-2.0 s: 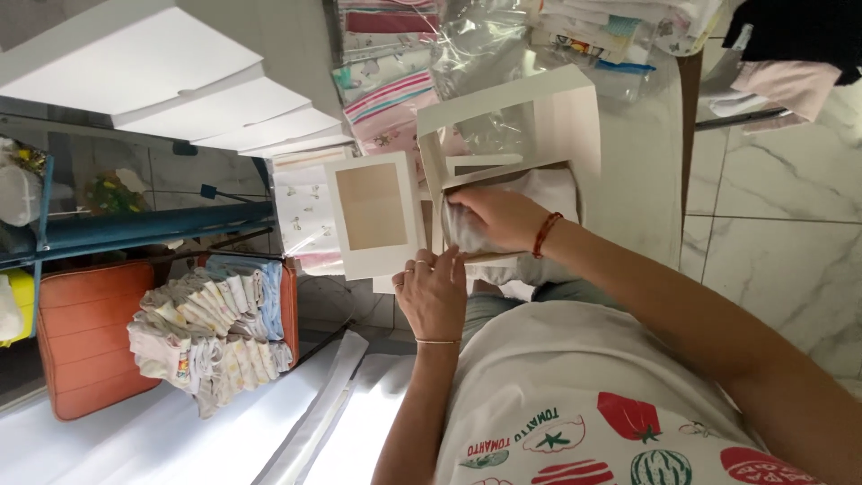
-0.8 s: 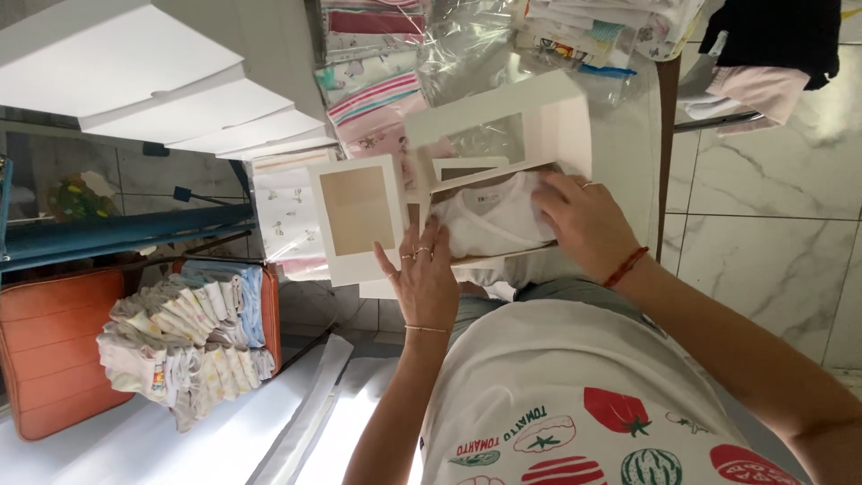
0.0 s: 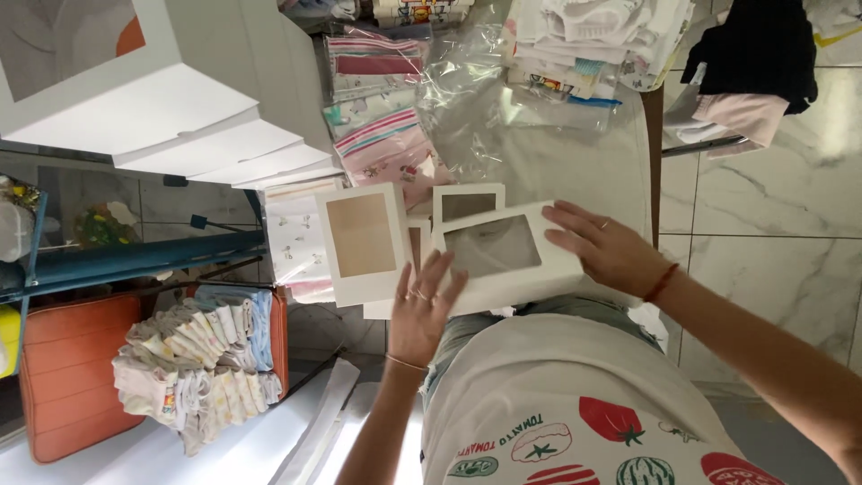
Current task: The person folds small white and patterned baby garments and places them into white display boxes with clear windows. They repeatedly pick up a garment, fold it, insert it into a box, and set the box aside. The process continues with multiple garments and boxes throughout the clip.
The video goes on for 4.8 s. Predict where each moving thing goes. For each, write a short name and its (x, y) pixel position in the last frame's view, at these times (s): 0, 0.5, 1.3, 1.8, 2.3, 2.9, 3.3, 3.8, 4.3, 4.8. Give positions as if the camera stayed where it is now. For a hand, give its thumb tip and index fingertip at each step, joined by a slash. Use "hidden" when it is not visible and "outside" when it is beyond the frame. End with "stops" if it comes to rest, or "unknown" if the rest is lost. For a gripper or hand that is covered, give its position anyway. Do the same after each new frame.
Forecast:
white window box: (506, 253) (497, 251) outside outside stops
folded white baby garment: (493, 248) (495, 247) outside hidden hidden hidden hidden hidden hidden hidden
white window box: (469, 202) (469, 202) (469, 202) (469, 202) (469, 202) (469, 202) (449, 251) (470, 245) (528, 250) (530, 247)
left hand: (440, 288)/(466, 269) (477, 309)/(470, 268) (428, 288)/(416, 261) (440, 262)/(445, 250) (495, 328)/(488, 344) (462, 337)/(459, 332) (505, 260)/(450, 210) (521, 253)/(448, 190) (540, 274)/(488, 181) (546, 284)/(431, 175)
right hand: (579, 240)/(545, 229) (555, 267)/(555, 234) outside outside (562, 237)/(555, 218) (519, 237)/(517, 219) (503, 220)/(500, 226) (520, 220)/(516, 222) (586, 222)/(535, 211) (598, 227)/(551, 212)

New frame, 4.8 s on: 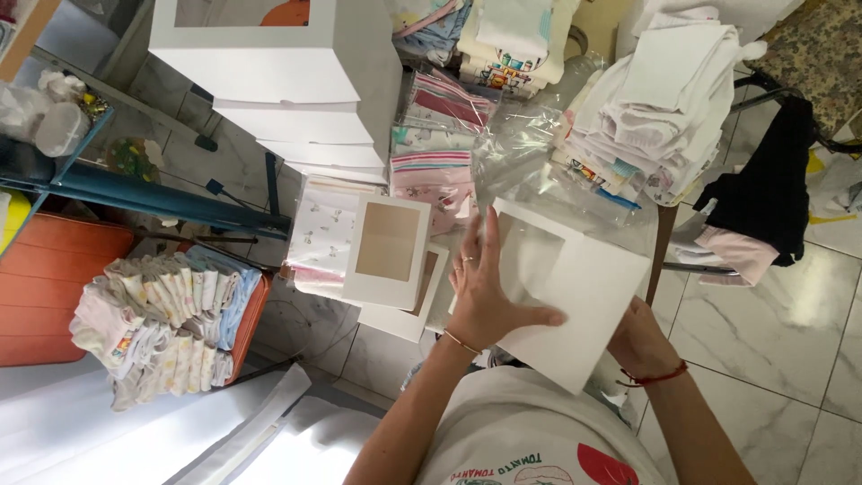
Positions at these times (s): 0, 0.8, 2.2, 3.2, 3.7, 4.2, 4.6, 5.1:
white window box: (563, 290) (553, 278) (531, 228) (507, 174) stops
bunch of pastel patterned bibs: hidden hidden hidden outside outside outside outside (509, 18)
left hand: (564, 327)/(491, 207) (547, 291)/(468, 208) (488, 316)/(478, 282) (404, 195)/(421, 189) (422, 183)/(437, 179) (426, 204)/(450, 195) (427, 208)/(449, 199) (417, 191)/(438, 182)
right hand: (614, 297)/(571, 275) (619, 295)/(607, 269) (521, 300)/(509, 288) outside unknown

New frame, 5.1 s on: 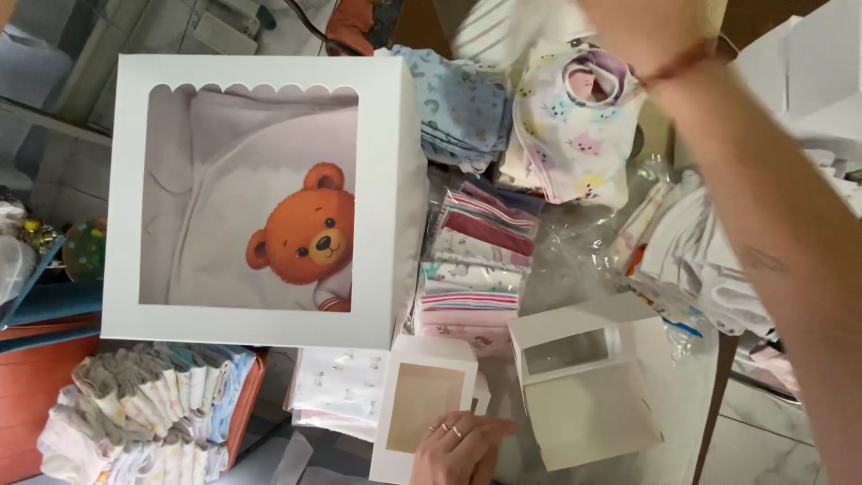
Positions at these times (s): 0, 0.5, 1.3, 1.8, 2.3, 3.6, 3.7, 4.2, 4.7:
white striped bib: (505, 27) (622, 74) (626, 106) (626, 106) (626, 106) hidden hidden hidden hidden
blue patterned baby bodysuit: (458, 108) (458, 108) (448, 78) outside outside outside outside outside outside
folded blue patterned baby pants: hidden hidden (459, 70) outside outside outside outside outside outside
left hand: (482, 430)/(513, 428) (499, 450)/(535, 449) (492, 415)/(516, 410) (462, 400)/(557, 356) (550, 464)/(601, 428) outside/(484, 474) outside/(488, 484) (498, 483)/(503, 476) (553, 430)/(553, 419)
right hand: (599, 12)/(591, 34) (579, 109)/(577, 104) (483, 68)/(468, 57) outside/(581, 448) outside (668, 473)/(670, 464) (609, 445)/(612, 425) (554, 445)/(553, 416) (678, 448)/(626, 412)

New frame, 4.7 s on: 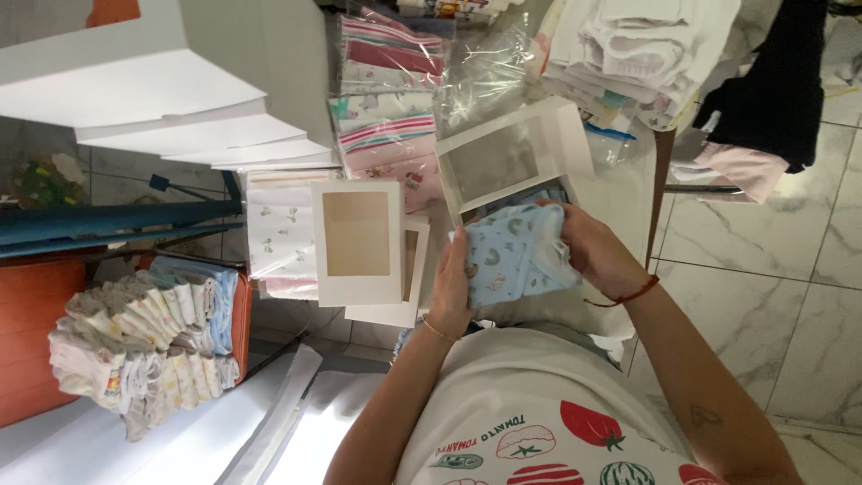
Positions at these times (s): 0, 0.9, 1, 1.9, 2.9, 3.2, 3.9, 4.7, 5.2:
white window box: (516, 182) (517, 191) (518, 189) (545, 227) (532, 242) (531, 242) (526, 234) (539, 213) (558, 211)
blue patterned baby bodysuit: (520, 253) (529, 228) (530, 226) (538, 230) stops
left hand: (463, 223)/(475, 228) (488, 245)/(495, 232) (489, 248)/(496, 233) (490, 276)/(516, 264) (485, 278)/(507, 268) (490, 276)/(508, 268) (480, 264)/(512, 257) (510, 253)/(548, 211) (540, 251)/(568, 229)
right hand: (582, 216)/(541, 206) (572, 237)/(570, 219) (574, 244)/(570, 228) (612, 229)/(588, 210) (582, 269)/(582, 236) (583, 271)/(582, 236) (573, 271)/(587, 227) (639, 238)/(634, 229) (626, 249)/(633, 241)

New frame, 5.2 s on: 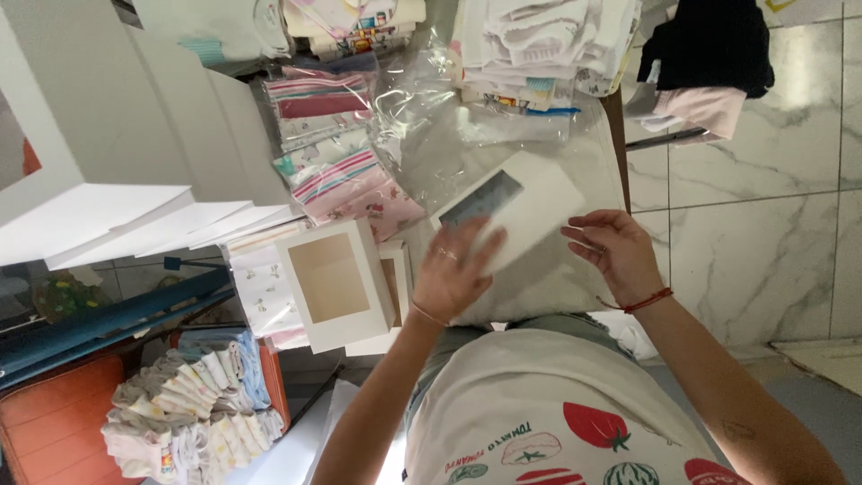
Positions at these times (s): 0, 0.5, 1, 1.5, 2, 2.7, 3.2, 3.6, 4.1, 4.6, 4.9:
white window box: (505, 209) (504, 126) (478, 132) (486, 167) stops
blue patterned baby bodysuit: (482, 199) (500, 157) (496, 158) (525, 315) (596, 330) (659, 369) (591, 302) (577, 285) (573, 266) (562, 258) (560, 261)
left hand: (489, 256)/(506, 230) (464, 131)/(452, 83) (402, 130)/(363, 145) (497, 287)/(511, 275) (570, 308)/(557, 288) (580, 374)/(575, 326) (471, 353)/(485, 359) (536, 343)/(538, 351) (534, 317)/(542, 306) (530, 307)/(523, 300) (522, 306)/(513, 306)
right hand: (584, 228)/(589, 218) (457, 218)/(470, 179) (455, 187)/(470, 170) (551, 351)/(547, 334) (615, 300)/(610, 268) (725, 366)/(691, 311) (698, 301)/(695, 290) (675, 304)/(673, 303) (600, 354)/(582, 354) (605, 314)/(600, 306) (609, 318)/(602, 309)

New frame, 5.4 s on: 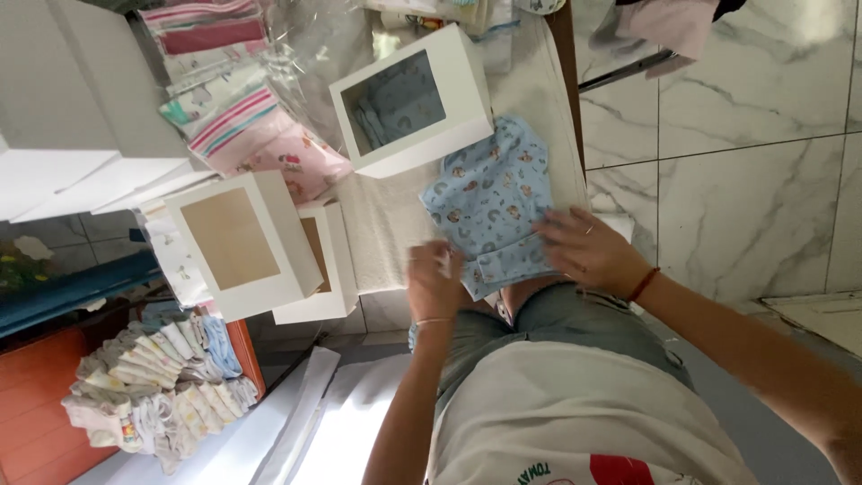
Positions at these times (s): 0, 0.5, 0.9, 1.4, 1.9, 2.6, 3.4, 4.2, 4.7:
blue patterned baby bodysuit: (492, 209) (499, 214) (488, 220) (478, 220) (480, 197) (467, 194) (477, 193) (464, 198) (480, 203)
left hand: (464, 255)/(449, 254) (469, 202)/(437, 190) (410, 209)/(419, 210) (461, 279)/(488, 265) (428, 214)/(425, 230) (419, 196)/(406, 202) (450, 194)/(446, 190) (405, 200)/(383, 200) (388, 135)/(405, 100)
right hand: (546, 257)/(535, 238) (520, 181)/(528, 158) (522, 159)/(507, 167) (551, 242)/(515, 244) (516, 161)/(518, 146) (501, 150)/(511, 138) (474, 141)/(484, 145) (489, 167)/(522, 149) (491, 199)/(505, 181)

